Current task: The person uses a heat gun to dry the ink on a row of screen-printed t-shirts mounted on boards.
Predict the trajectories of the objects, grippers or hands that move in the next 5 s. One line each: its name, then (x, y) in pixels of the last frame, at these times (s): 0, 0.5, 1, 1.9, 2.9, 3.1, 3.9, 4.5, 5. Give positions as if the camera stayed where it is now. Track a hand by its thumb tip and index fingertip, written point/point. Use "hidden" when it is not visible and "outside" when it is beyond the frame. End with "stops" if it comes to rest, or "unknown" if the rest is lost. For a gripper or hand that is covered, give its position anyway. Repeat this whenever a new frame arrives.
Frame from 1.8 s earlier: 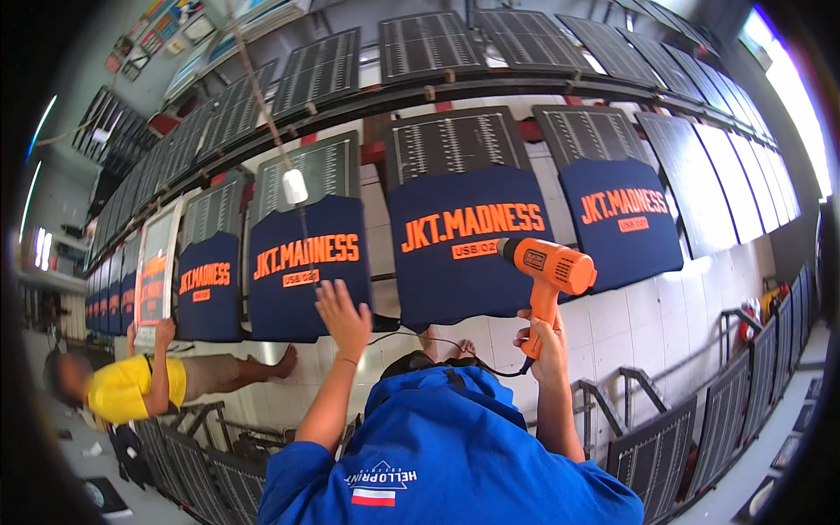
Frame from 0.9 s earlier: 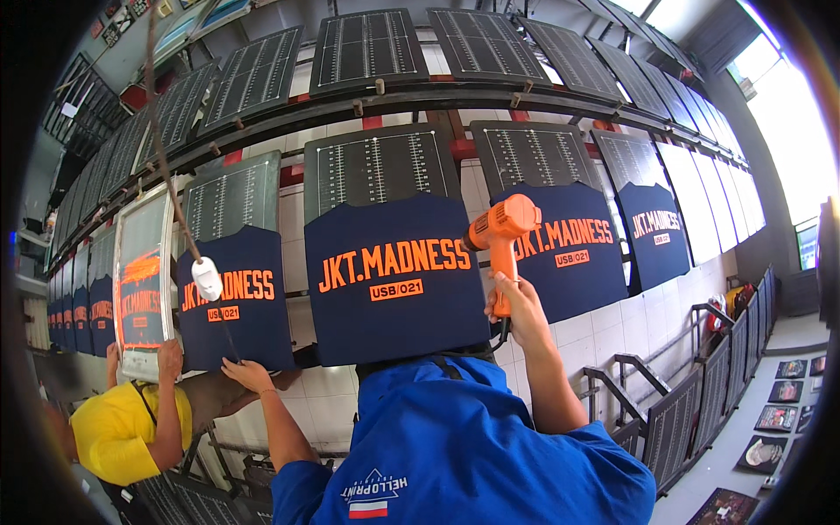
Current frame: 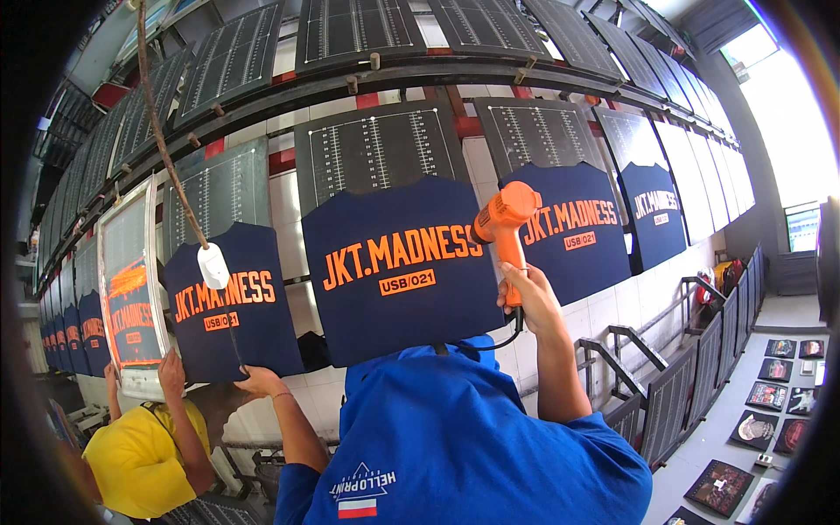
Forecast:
orange heat gun: (507, 219) (511, 236) (490, 230) (467, 208) (476, 238) (464, 237) (437, 203) (432, 244) (427, 218)
left hand: (240, 366)/(235, 377) (238, 367)/(232, 378) (238, 368)/(234, 382) (239, 367)/(235, 381) (238, 364)/(237, 375) (237, 363)/(241, 373) (224, 366)/(235, 371) stops
right hand: (506, 262)/(502, 274) (512, 281)/(509, 292) (491, 280)/(487, 287) (475, 253)/(470, 261) (485, 291)/(484, 298) (473, 295)/(473, 300) (443, 248)/(445, 263) (445, 298)/(446, 303) (434, 273)/(436, 281)

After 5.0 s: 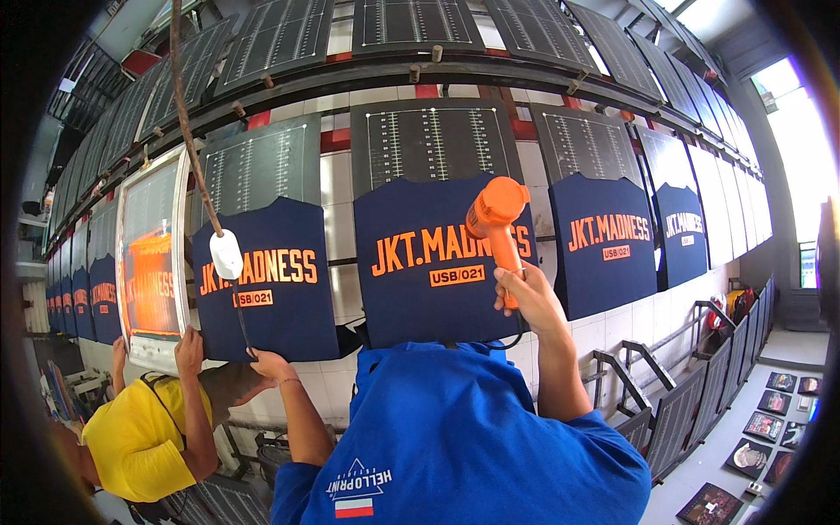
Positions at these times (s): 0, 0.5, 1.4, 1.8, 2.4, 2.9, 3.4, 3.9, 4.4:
orange heat gun: (496, 214) (480, 203) (462, 238) (451, 226) (442, 244) (417, 230) (403, 218) (394, 238) (378, 258)
right hand: (498, 268)/(497, 276) (489, 256)/(487, 268) (473, 295)/(474, 299) (468, 278)/(470, 287) (459, 302)/(463, 305) (439, 287)/(444, 295) (411, 279)/(418, 285) (411, 296)/(419, 303) (397, 318)/(407, 326)

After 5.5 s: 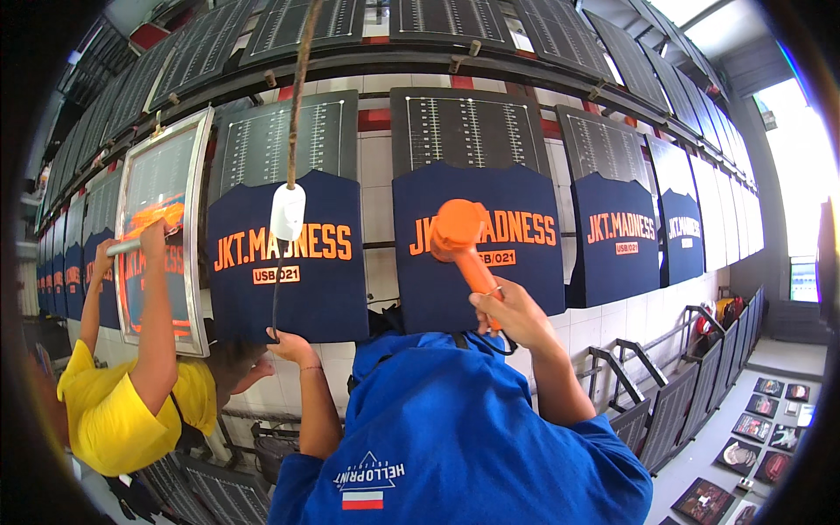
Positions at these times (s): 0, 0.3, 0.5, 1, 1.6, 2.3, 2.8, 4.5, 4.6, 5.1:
orange heat gun: (459, 235) (511, 242) (501, 242) (506, 246) (522, 244) (547, 242) (543, 248) (331, 205) (332, 206) (347, 239)
left hand: (266, 326)/(274, 334) (267, 325)/(273, 336) (266, 324)/(272, 335) (266, 323)/(275, 334) (265, 324)/(272, 334) (262, 323)/(268, 334) (265, 325)/(266, 332) (156, 328)/(166, 333) (157, 329)/(167, 334) (161, 334)/(169, 339)
right hand: (473, 296)/(477, 302) (515, 296)/(509, 297) (506, 296)/(503, 301) (513, 300)/(511, 305) (527, 297)/(526, 304) (549, 292)/(546, 299) (549, 303)/(543, 306) (325, 251)/(330, 262) (325, 253)/(330, 264) (337, 293)/(344, 301)

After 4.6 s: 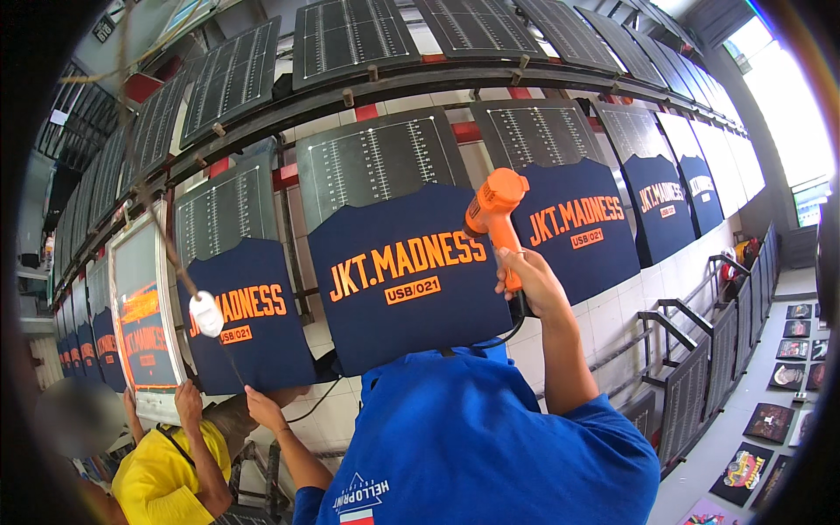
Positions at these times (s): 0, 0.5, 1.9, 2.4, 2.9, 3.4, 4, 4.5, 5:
orange heat gun: (496, 207) (515, 234) (462, 220) (457, 239) (438, 214) (438, 244) (429, 227) (405, 253) (388, 228)
left hand: (245, 388)/(254, 391) (245, 392)/(252, 396) (253, 368)/(241, 372) (252, 368)/(240, 373) (253, 369)/(241, 373) (251, 371)/(242, 373) (230, 388)/(224, 390) (231, 376)/(224, 381) (232, 375)/(225, 379)
right hand: (503, 249)/(497, 261) (523, 281)/(518, 290) (477, 269)/(476, 277) (478, 289)/(479, 298) (457, 263)/(461, 274) (457, 297)/(460, 303) (440, 277)/(443, 286) (419, 305)/(422, 313) (401, 276)/(408, 291)

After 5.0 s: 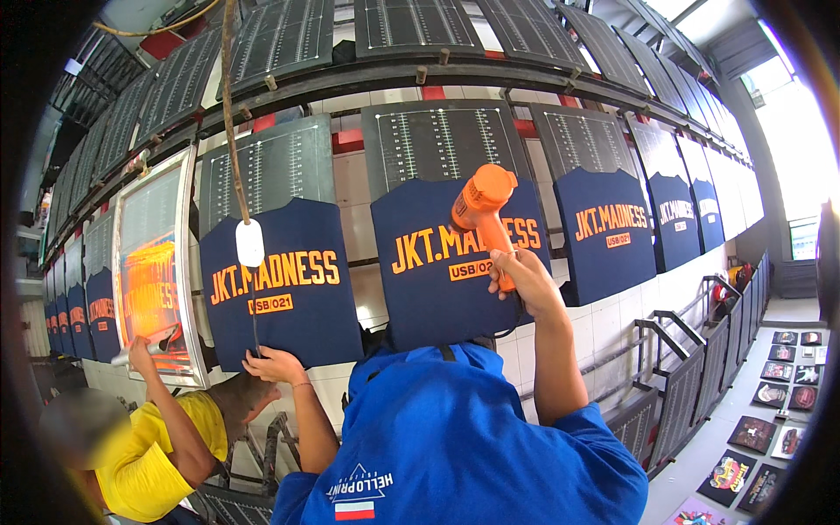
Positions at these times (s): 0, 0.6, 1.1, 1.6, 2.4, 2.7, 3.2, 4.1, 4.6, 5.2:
orange heat gun: (484, 203) (480, 206) (463, 203) (450, 238) (424, 225) (418, 224) (414, 248) (407, 241) (467, 245) (477, 256)
right hand: (494, 250)/(493, 266) (488, 259)/(487, 269) (475, 254)/(473, 265) (470, 291)/(471, 301) (446, 275)/(448, 284) (438, 277)/(443, 288) (438, 304)/(443, 312) (432, 300)/(439, 306) (476, 305)/(478, 310) (494, 309)/(493, 315)

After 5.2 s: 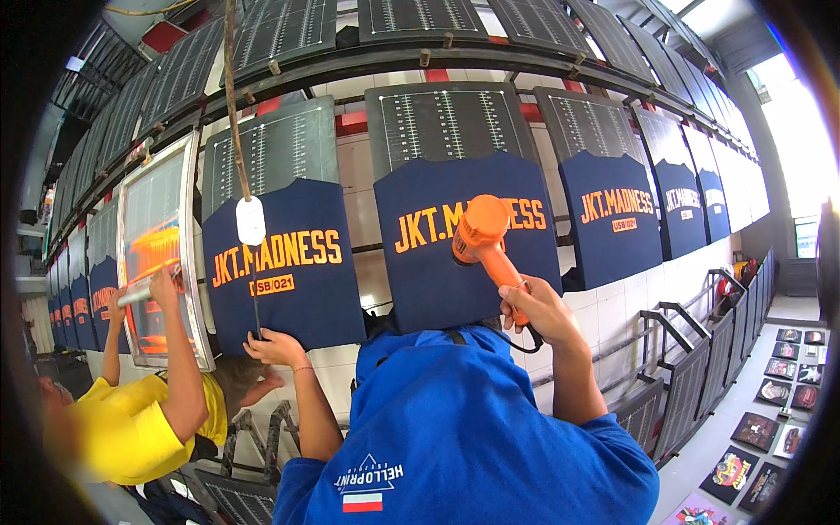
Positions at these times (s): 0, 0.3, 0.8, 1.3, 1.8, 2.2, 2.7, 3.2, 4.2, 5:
orange heat gun: (482, 232) (495, 226) (511, 223) (529, 225) (543, 224) (505, 246) (532, 238) (535, 235) (494, 233) (501, 222)
right hand: (499, 287)/(498, 293) (505, 282)/(504, 289) (521, 278)/(518, 286) (538, 279)/(535, 285) (547, 278)/(542, 285) (518, 301)/(519, 307) (534, 297)/(538, 295) (540, 293)/(541, 285) (496, 276)/(497, 241) (517, 292)/(510, 275)

